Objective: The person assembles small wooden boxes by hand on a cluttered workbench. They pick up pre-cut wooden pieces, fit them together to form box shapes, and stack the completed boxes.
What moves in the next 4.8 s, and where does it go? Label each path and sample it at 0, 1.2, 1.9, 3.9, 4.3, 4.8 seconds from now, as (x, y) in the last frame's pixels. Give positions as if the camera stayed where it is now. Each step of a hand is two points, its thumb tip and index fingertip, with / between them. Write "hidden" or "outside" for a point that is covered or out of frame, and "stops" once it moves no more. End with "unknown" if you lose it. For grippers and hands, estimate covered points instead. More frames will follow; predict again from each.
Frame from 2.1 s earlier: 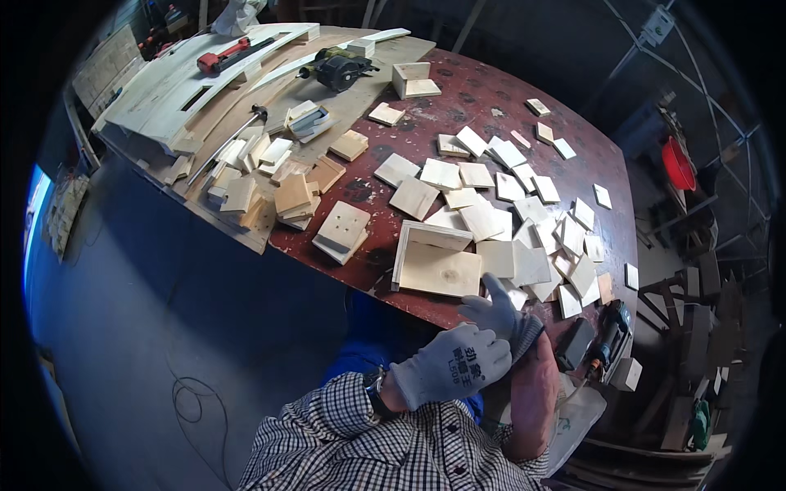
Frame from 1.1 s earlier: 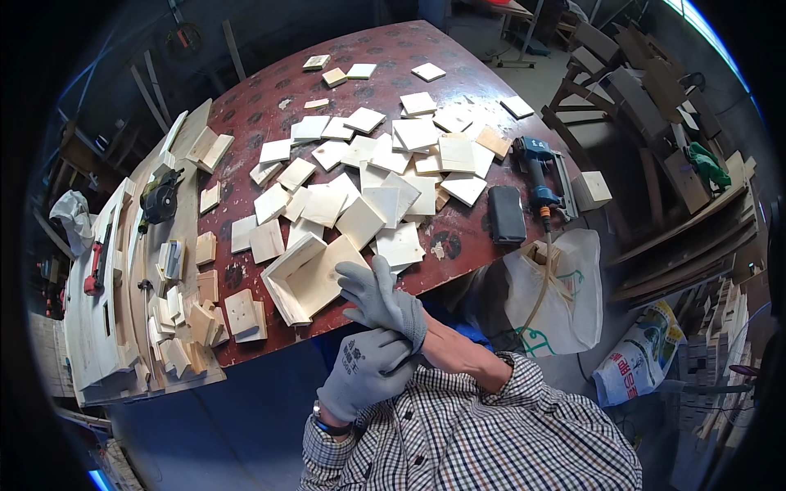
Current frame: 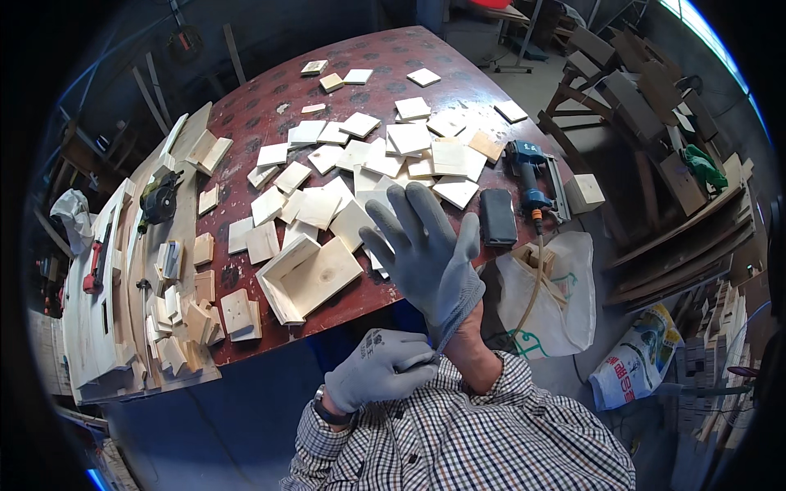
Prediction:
three-sided wooden corner frame: (307, 277) (307, 277) (307, 277) (319, 287) (322, 286) (317, 291)
left hand: (433, 376)/(429, 365) (442, 377)/(432, 373) (442, 372)/(424, 373) (327, 323)/(279, 297) (330, 320)/(286, 295) (329, 323)/(286, 297)
right hand: (456, 239)/(410, 220) (466, 213)/(408, 188) (443, 216)/(367, 222) (367, 224)/(380, 193) (361, 227)/(377, 200) (343, 257)/(346, 253)

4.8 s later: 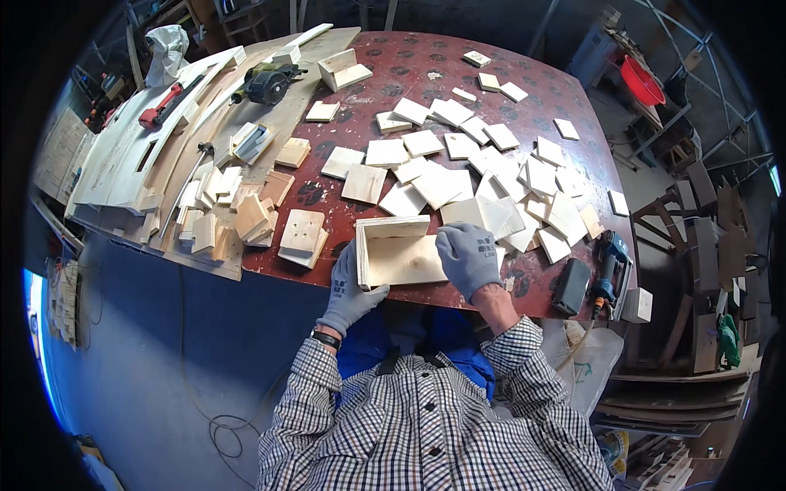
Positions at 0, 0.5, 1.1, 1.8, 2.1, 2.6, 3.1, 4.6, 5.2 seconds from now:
right hand: (443, 239)/(444, 237) (433, 287)/(428, 286) (472, 221)/(496, 210) (463, 232)/(490, 210) stops

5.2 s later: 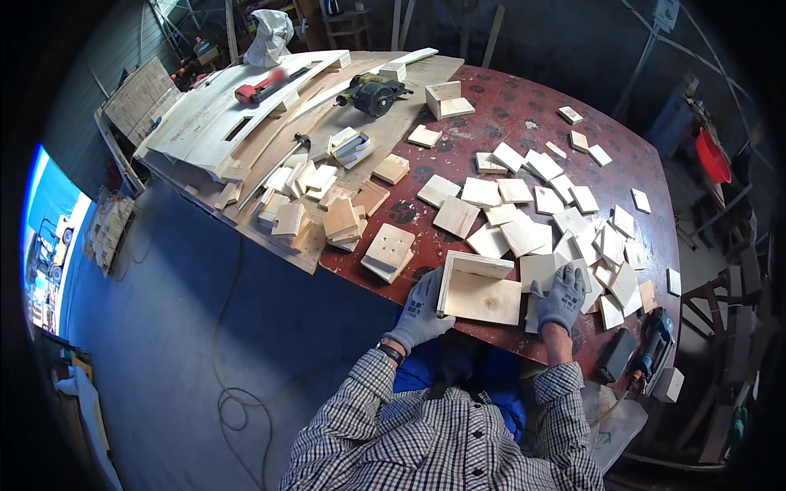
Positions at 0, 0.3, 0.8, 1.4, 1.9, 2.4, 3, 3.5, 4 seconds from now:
pale square wooden piece: (537, 271) (537, 271) (532, 277) (476, 292) (460, 290) (460, 289) (458, 290) (466, 293) (466, 292)
left hand: (450, 315)/(444, 271) (450, 314)/(444, 270) (447, 318)/(441, 270) (448, 322)/(439, 271) (446, 313)/(436, 272) (443, 312)/(432, 271) (444, 316)/(432, 273) (435, 307)/(418, 268) (431, 309)/(415, 271)
right hand: (536, 285)/(566, 268) (538, 286)/(564, 268) (546, 276)/(552, 274) (490, 295)/(485, 301) (464, 309)/(486, 294) (463, 311)/(487, 288) (465, 312)/(481, 291) (466, 319)/(486, 293) (612, 284)/(629, 290)

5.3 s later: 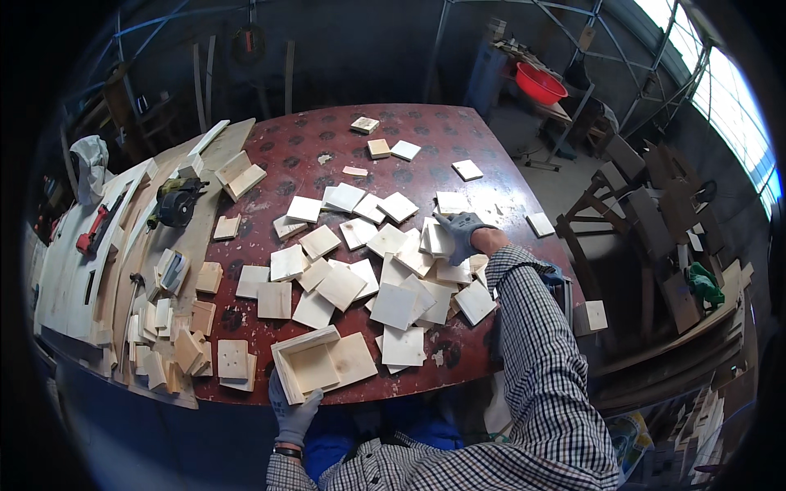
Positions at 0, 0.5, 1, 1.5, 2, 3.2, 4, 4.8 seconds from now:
thick pale square wooden piece: (438, 237) (463, 221) (324, 358) (320, 361) (321, 363) (311, 360) (320, 357) (320, 357)
pale square wooden piece: (395, 306) (395, 306) (395, 306) (395, 306) (395, 306) (395, 306) (399, 293) (344, 354)
left hand: (319, 394)/(284, 365) (324, 387)/(288, 358) (328, 379)/(291, 353) (333, 388)/(293, 354) (325, 384)/(292, 356) (319, 386)/(284, 359) (324, 381)/(288, 353) (326, 380)/(290, 353)
right hand: (455, 265)/(440, 216) (445, 250)/(465, 216) (327, 386)/(338, 327) (320, 365)/(344, 333) (346, 384)/(341, 344) (340, 378)/(333, 345) (403, 318)/(412, 270) (337, 379)/(341, 340)

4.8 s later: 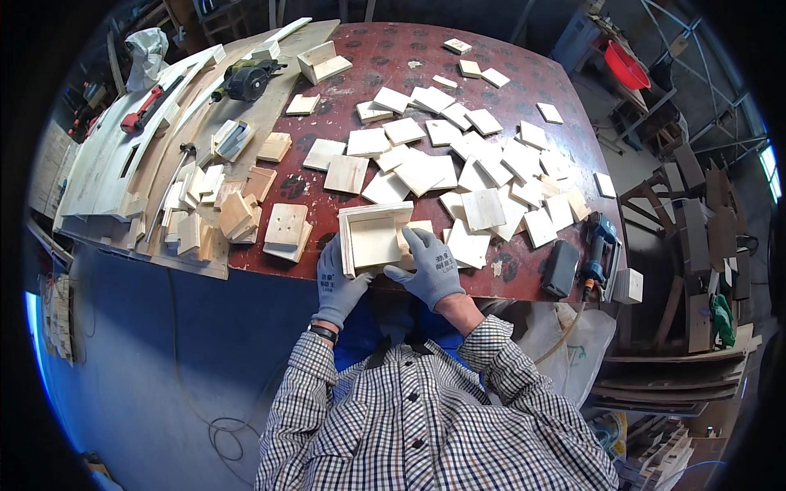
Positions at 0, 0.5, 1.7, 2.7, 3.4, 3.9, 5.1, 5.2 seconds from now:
pale square wooden piece: (404, 243) (373, 246) (375, 244) hidden hidden hidden hidden hidden
pale square wooden piece: (484, 209) (484, 209) (486, 205) (375, 243) (369, 243) (367, 242) hidden hidden
pale square wooden piece: (468, 243) (468, 243) (468, 243) (468, 243) (468, 243) (468, 243) (370, 241) (371, 240)
right hand: (390, 268)/(406, 227) (387, 268)/(401, 232) (472, 227)/(506, 201) (394, 269)/(409, 236) (390, 265)/(398, 235) (426, 259)/(444, 223) (385, 262)/(384, 236) (385, 262)/(383, 237)

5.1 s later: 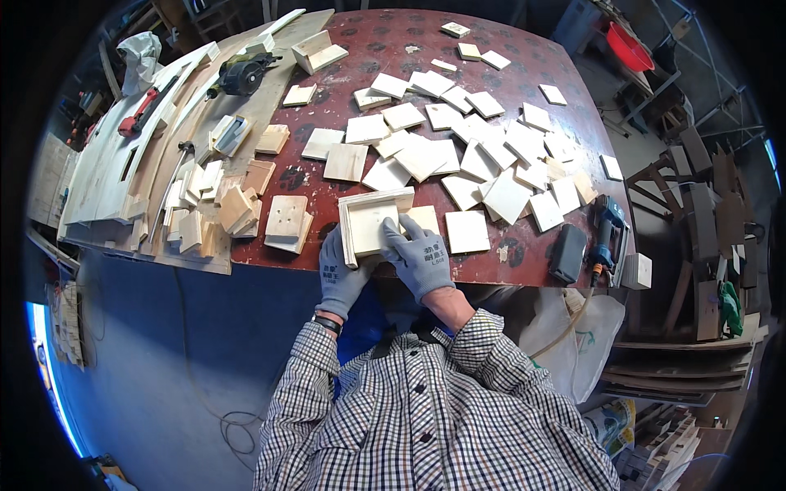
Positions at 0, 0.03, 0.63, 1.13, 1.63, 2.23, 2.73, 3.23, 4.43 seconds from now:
pale square wooden piece: (467, 231) (467, 231) (467, 231) (461, 230) (444, 225) (369, 226) (363, 221) (458, 228) (379, 224)
right hand: (388, 249)/(387, 223) (389, 249)/(386, 224) (391, 248)/(388, 222) (449, 249)/(484, 222) (433, 255)/(467, 219) (385, 247)/(387, 223) (384, 250)/(385, 221) (468, 250)/(480, 230) (419, 237)/(441, 205)

